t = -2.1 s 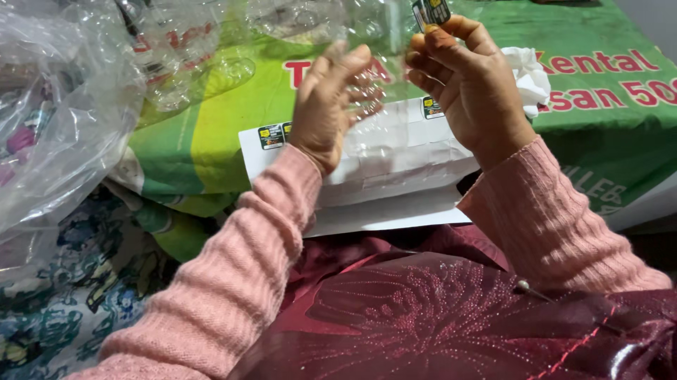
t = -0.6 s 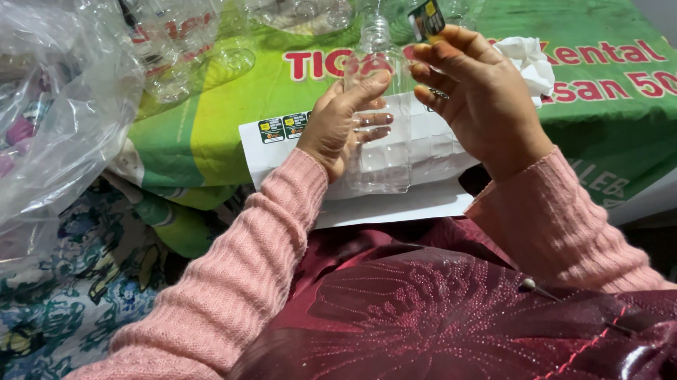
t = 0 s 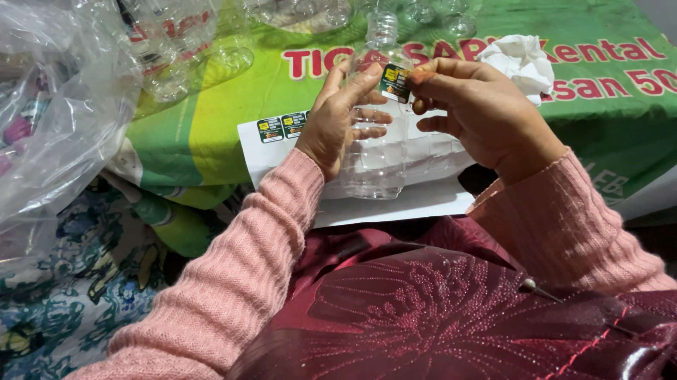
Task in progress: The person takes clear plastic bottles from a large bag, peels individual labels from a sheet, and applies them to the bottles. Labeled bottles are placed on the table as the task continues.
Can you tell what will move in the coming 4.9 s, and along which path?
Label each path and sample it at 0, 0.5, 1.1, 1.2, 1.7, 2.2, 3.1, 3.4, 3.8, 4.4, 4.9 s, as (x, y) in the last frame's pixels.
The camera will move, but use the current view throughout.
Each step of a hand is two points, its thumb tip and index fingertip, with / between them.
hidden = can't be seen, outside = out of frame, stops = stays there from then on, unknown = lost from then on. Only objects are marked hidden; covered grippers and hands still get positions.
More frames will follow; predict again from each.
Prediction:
clear plastic bottle: (378, 114) (377, 117) (378, 117) (378, 117) (377, 117) (377, 116) (376, 112) (368, 108) (369, 107) (367, 102) (381, 46)
small dark green and yellow label: (396, 82) (398, 89) (397, 88) (397, 89) (396, 89) (395, 89) (395, 80) (377, 71) (378, 71) (372, 63) (392, 24)
left hand: (373, 69)/(364, 60) (375, 76)/(367, 61) (373, 80)/(364, 59) (372, 80)/(365, 59) (372, 80)/(369, 60) (373, 79)/(367, 58) (364, 76)/(356, 57) (350, 71)/(355, 62) (350, 69)/(356, 61) (343, 61)/(352, 54) (324, 47)/(320, 30)
right hand: (418, 76)/(412, 82) (417, 81)/(409, 88) (416, 80)/(408, 88) (417, 81)/(408, 88) (415, 80)/(407, 88) (413, 78)/(405, 88) (406, 74)/(413, 73) (424, 58)/(423, 48) (407, 80)/(383, 60) (410, 89)/(392, 71) (366, 98)/(406, 40)

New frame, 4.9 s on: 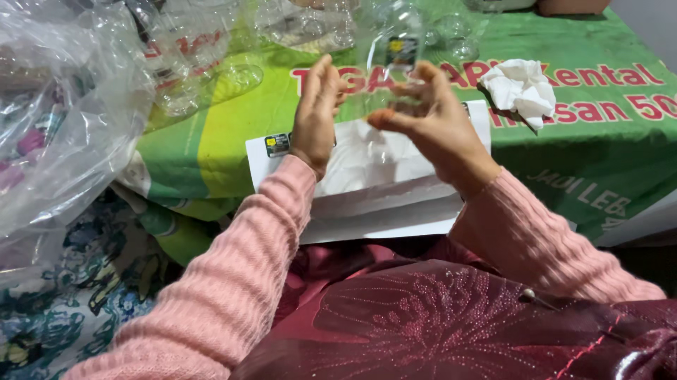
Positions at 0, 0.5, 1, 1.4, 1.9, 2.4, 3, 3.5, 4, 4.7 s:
clear plastic bottle: (391, 74) (399, 45) (406, 30) (403, 43) stops
clear plastic bottle: hidden hidden hidden hidden hidden (226, 42) (221, 45) (280, 50) (314, 75) (312, 72)
small dark green and yellow label: (401, 52) (409, 26) hidden hidden hidden hidden hidden hidden hidden hidden
white label backing sheet: (370, 158) (363, 156) (365, 160) (364, 160) (359, 155) (349, 150) (341, 152) (345, 153) stops
left hand: (336, 72)/(332, 55) (364, 130)/(359, 108) (368, 130)/(362, 106) (365, 132)/(361, 107) (296, 86)/(279, 72) (259, 53)/(199, 43) (249, 32)/(201, 28) (306, 50)/(256, 39) (344, 95)/(301, 86) (342, 90)/(298, 80)
right hand: (376, 120)/(413, 65) (377, 65)/(435, 16) (391, 42)/(441, 6) (405, 51)/(441, 15) (360, 125)/(369, 116) (349, 119)/(347, 114) (346, 116)/(344, 111) (351, 118)/(348, 112) (363, 121)/(361, 110) (428, 118)/(444, 97)

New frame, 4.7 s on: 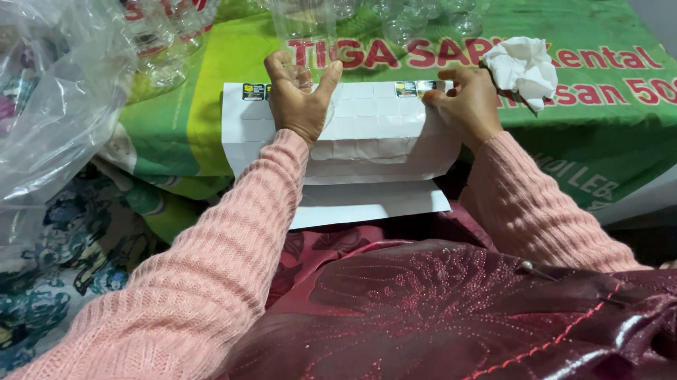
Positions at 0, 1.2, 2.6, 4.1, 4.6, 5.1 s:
clear plastic bottle: (307, 44) (339, 44) (338, 37) (340, 46) (342, 46) (348, 41)
small dark green and yellow label: (427, 88) (424, 85) (426, 85) (420, 93) (444, 66) (404, 68)
left hand: (338, 65)/(291, 53) (366, 63)/(321, 47) (366, 66)/(322, 49) (365, 65)/(322, 47) (365, 67)/(324, 49) (326, 45)/(350, 45)
right hand: (426, 97)/(442, 76) (420, 97)/(446, 73) (413, 102)/(434, 81) (415, 99)/(429, 93) (455, 60)/(454, 60) (413, 78)/(415, 63)

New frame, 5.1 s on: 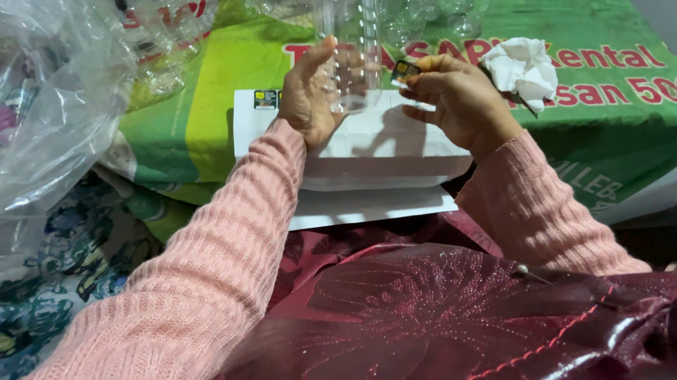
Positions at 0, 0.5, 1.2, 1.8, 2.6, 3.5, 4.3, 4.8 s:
clear plastic bottle: (349, 44) (356, 48) (356, 46) (384, 93) (366, 107) (364, 111) (369, 119) (369, 121)
small dark green and yellow label: (405, 73) (379, 87) (393, 71) (438, 32) (421, 52) (421, 54) (380, 94) (377, 94)
left hand: (327, 49)/(352, 48) (333, 68)/(354, 69) (346, 74)/(358, 75) (370, 84)/(380, 72) (364, 79)/(354, 65) (361, 72)/(358, 59) (355, 63)/(371, 67) (358, 66)/(371, 70)
right hand: (415, 80)/(417, 66) (380, 86)/(386, 78) (402, 77)/(401, 78) (400, 68)/(435, 38) (367, 125)/(417, 62) (379, 108)/(416, 68) (399, 93)/(393, 94) (396, 91)/(389, 97)

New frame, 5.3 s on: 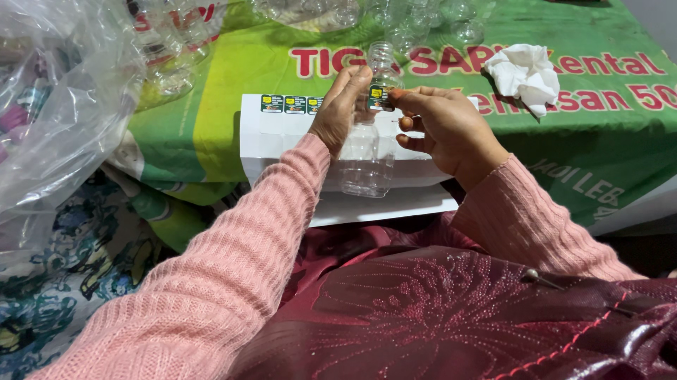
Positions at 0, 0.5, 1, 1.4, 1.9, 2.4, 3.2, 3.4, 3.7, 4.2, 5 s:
clear plastic bottle: (372, 125) (372, 125) (372, 125) (365, 118) (369, 118) (373, 115) (475, 27) (470, 30) stops
small dark green and yellow label: (381, 98) (380, 99) (380, 101) (368, 90) (372, 90) (374, 87) (490, 3) (482, 5) stops
left hand: (363, 70)/(375, 74) (362, 70)/(374, 76) (362, 72)/(369, 75) (346, 64)/(358, 69) (353, 65)/(362, 72) (354, 63)/(363, 69) (381, 101)/(375, 82) (386, 108)/(383, 87) (385, 110)/(384, 89) (408, 107)/(406, 87) (429, 108)/(433, 86)
right hand: (400, 94)/(394, 101) (396, 95)/(393, 102) (398, 89)/(398, 106) (416, 90)/(408, 88) (397, 100)/(375, 89) (393, 106)/(407, 73) (442, 57)/(505, 5) (442, 45)/outside (446, 44)/outside (442, 105)/(456, 79) (442, 105)/(449, 83)

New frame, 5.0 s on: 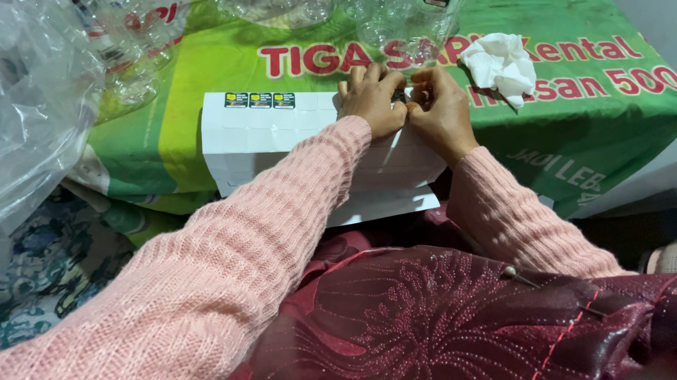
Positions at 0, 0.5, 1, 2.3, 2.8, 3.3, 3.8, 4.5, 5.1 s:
small dark green and yellow label: (400, 95) (397, 95) (399, 96) (399, 97) (399, 98) (399, 97) (400, 94) (401, 92) (395, 81)
left hand: (400, 108)/(402, 86) (399, 108)/(391, 75) (401, 110)/(392, 76) (400, 112)/(391, 77) (399, 112)/(391, 77) (400, 112)/(390, 76) (393, 101)/(394, 87) (395, 93)/(388, 90) (389, 86)/(382, 81)
right hand: (412, 104)/(417, 82) (408, 104)/(410, 88) (404, 108)/(409, 89) (406, 110)/(408, 92) (402, 109)/(409, 88) (405, 107)/(410, 84) (403, 109)/(408, 90) (404, 110)/(413, 87) (406, 82)/(406, 83)

